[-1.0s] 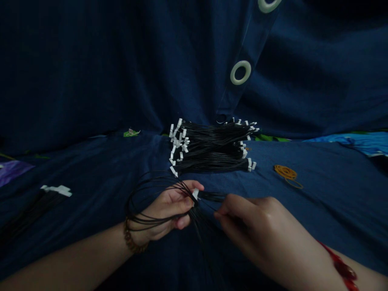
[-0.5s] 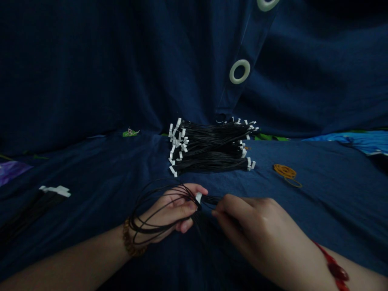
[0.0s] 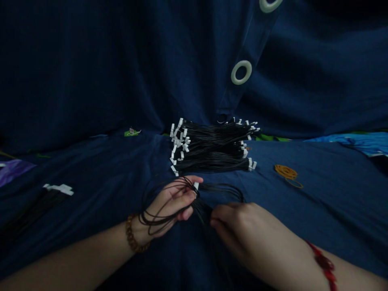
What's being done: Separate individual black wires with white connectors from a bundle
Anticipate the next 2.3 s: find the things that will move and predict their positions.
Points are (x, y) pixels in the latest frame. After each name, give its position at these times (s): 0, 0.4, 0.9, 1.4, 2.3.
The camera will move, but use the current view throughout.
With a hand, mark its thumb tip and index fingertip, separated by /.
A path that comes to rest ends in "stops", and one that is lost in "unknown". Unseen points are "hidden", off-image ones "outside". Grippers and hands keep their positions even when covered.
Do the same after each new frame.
left hand: (198, 193)/(201, 181) (201, 195)/(204, 184) (198, 191)/(202, 181) (197, 191)/(201, 179) (196, 201)/(198, 187)
right hand: (221, 225)/(220, 237) (211, 219)/(206, 227) (239, 183)/(230, 185) (255, 162)/(255, 164) (223, 212)/(223, 222)

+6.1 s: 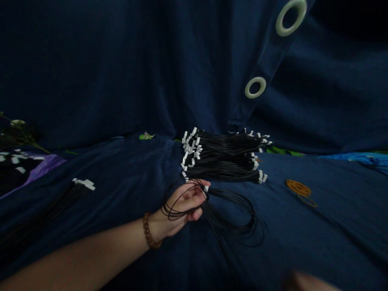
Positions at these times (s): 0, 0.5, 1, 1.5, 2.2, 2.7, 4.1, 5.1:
left hand: (207, 195)/(209, 186) (209, 193)/(208, 184) (209, 195)/(210, 186) (211, 196)/(211, 188) (211, 198)/(212, 190) (210, 196)/(210, 187) (212, 203)/(212, 193) (210, 199)/(212, 190)

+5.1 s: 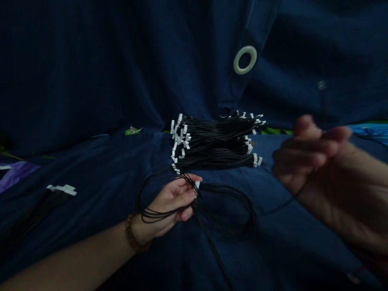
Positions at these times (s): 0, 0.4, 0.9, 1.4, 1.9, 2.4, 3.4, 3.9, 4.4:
looped black wire bundle with white connectors: (195, 200) (193, 205) (192, 206) (194, 207) (197, 211) (198, 211) (196, 201) (197, 203) (195, 199)
left hand: (198, 192)/(201, 182) (200, 201)/(202, 190) (200, 202)/(202, 190) (201, 206)/(203, 192) (202, 215)/(209, 196) (206, 212)/(210, 197) (202, 194)/(200, 182) (205, 195)/(203, 185) (199, 190)/(200, 181)
right hand: (306, 137)/(281, 140) (230, 222)/(231, 233) (231, 221)/(230, 233) (229, 225)/(234, 239) (224, 221)/(226, 235) (225, 221)/(225, 235) (250, 238)/(239, 251) (210, 214)/(208, 227) (276, 142)/(265, 147)

